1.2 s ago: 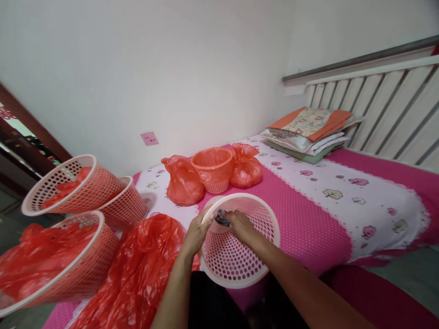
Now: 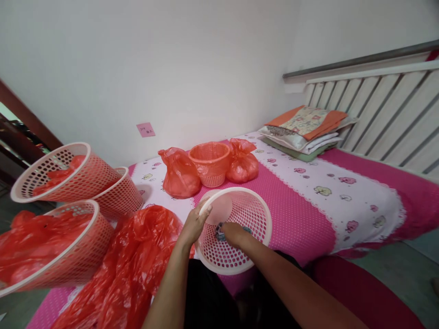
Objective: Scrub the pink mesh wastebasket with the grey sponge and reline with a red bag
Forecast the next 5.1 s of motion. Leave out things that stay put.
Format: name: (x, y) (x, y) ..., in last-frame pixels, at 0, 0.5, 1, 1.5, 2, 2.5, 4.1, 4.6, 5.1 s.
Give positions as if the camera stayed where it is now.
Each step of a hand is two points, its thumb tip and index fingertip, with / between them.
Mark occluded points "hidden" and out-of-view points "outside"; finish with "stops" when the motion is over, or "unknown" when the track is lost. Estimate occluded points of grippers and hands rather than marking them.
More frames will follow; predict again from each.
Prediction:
pink mesh wastebasket: (234, 229) (234, 230) (234, 229) (234, 229) (233, 230) (234, 232) (224, 221) (225, 224) (228, 226)
grey sponge cloth: (229, 231) (227, 241) (228, 249) (226, 262) (251, 257) (264, 224) (263, 238) (245, 218) (229, 219)
left hand: (212, 205)/(214, 198) (212, 205)/(214, 197) (212, 203)/(215, 194) (212, 203)/(214, 194) (211, 205)/(213, 197) (213, 208)/(214, 198) (207, 241)/(196, 225) (210, 246)/(203, 230) (211, 247)/(212, 240)
right hand: (222, 233)/(219, 234) (235, 248)/(228, 246) (239, 260)/(230, 257) (241, 275)/(229, 272) (267, 263)/(254, 263) (270, 226)/(262, 216) (264, 232)/(259, 225) (255, 223)/(248, 222) unknown

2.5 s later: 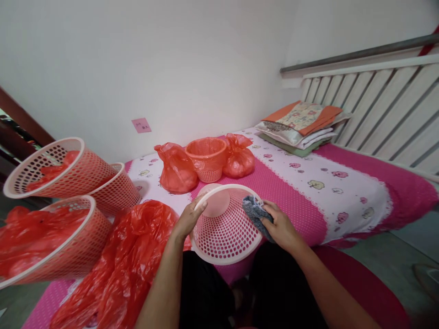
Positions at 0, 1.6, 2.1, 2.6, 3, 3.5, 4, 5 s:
pink mesh wastebasket: (228, 224) (219, 214) (221, 217) stops
grey sponge cloth: (258, 216) (257, 229) (240, 210) (225, 213) (216, 214) (212, 224) (211, 234) (253, 270)
left hand: (208, 201)/(210, 192) (203, 234)/(193, 219) (206, 238)/(199, 223) (207, 239)/(208, 233) (206, 236)/(207, 231) (207, 238)/(205, 228) (207, 237)/(207, 232) (206, 240)/(200, 227)
right hand: (263, 218)/(256, 209) (258, 223)/(253, 217) (249, 215)/(242, 214) unknown

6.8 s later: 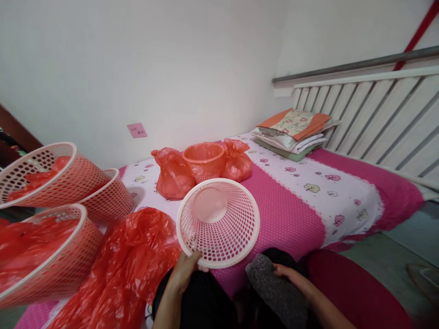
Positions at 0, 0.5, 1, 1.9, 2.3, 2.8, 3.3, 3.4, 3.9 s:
pink mesh wastebasket: (218, 223) (221, 234) (225, 241) (221, 240) (219, 240) (226, 230) (225, 231) (224, 233) (220, 230)
grey sponge cloth: (274, 289) (273, 289) (276, 264) (271, 223) (269, 228) (276, 227) (275, 231) (273, 230) (268, 228)
left hand: (205, 249)/(204, 240) (207, 263)/(202, 250) (207, 269)/(203, 261) (204, 270)/(204, 266) (196, 264)/(193, 250) (194, 265)/(195, 266) (185, 260)/(184, 262) (184, 266)/(179, 274) (187, 260)/(190, 266)
right hand: (274, 275)/(260, 268) (269, 269)/(260, 266) (271, 245)/(267, 248) (262, 223)/(268, 218) (259, 223)/(260, 218) (266, 222)/(270, 220) (264, 225)/(269, 223) (263, 225)/(268, 224) (258, 224)/(263, 223)

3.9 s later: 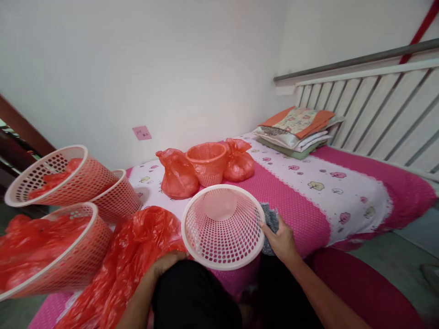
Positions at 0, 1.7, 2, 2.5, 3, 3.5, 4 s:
pink mesh wastebasket: (223, 227) (223, 216) (225, 219) stops
grey sponge cloth: (270, 224) (277, 232) (226, 204) (218, 214) (217, 213) (215, 213) hidden
left hand: (191, 256)/(194, 262) (208, 236)/(209, 234) (209, 238)/(209, 236) (210, 240)/(210, 239) (210, 240)/(209, 239) (211, 239)/(212, 236) (210, 241)/(209, 234)
right hand: (260, 220)/(265, 219) (277, 223)/(278, 220) (230, 211)/(227, 207) (223, 226)/(216, 218) (224, 220)/(220, 211) (218, 219)/(215, 216) unknown

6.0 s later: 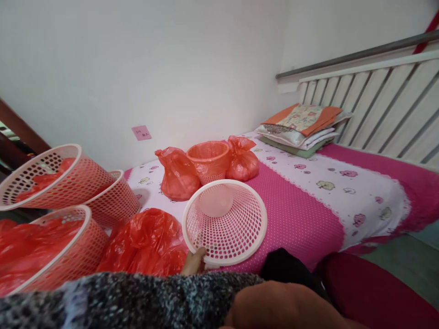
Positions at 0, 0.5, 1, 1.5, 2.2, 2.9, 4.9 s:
grey sponge cloth: hidden hidden (201, 305) (269, 277) (253, 283) (259, 291) (218, 218)
left hand: (209, 247)/(207, 238) (209, 248)/(208, 243) (210, 249)/(209, 244) (210, 248)/(210, 242) (224, 253)/(225, 250) (221, 255)/(220, 247) (224, 259)/(225, 244)

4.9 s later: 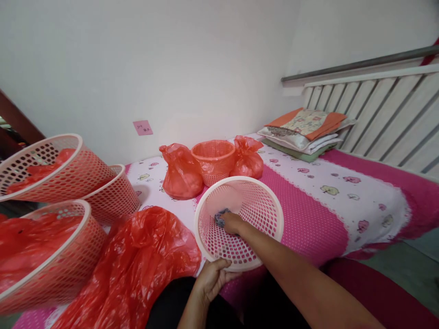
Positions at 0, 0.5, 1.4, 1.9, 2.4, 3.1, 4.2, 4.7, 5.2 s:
grey sponge cloth: (222, 218) (223, 224) (231, 243) (227, 243) (230, 251) (254, 266) (223, 217) (222, 228) (243, 257)
left hand: (232, 262)/(231, 246) (233, 263)/(236, 255) (240, 275)/(239, 258) (238, 274)/(235, 256) (235, 273)/(234, 257) (234, 267)/(235, 254) (233, 263)/(231, 245) (232, 263)/(233, 251) (229, 263)/(230, 260)
right hand: (219, 227)/(221, 224) (228, 237)/(222, 233) (234, 269)/(229, 239) (237, 261)/(221, 245) (238, 262)/(229, 258) (257, 257)/(251, 254) (215, 227)/(216, 222) (225, 244)/(213, 236) (245, 274)/(231, 263)

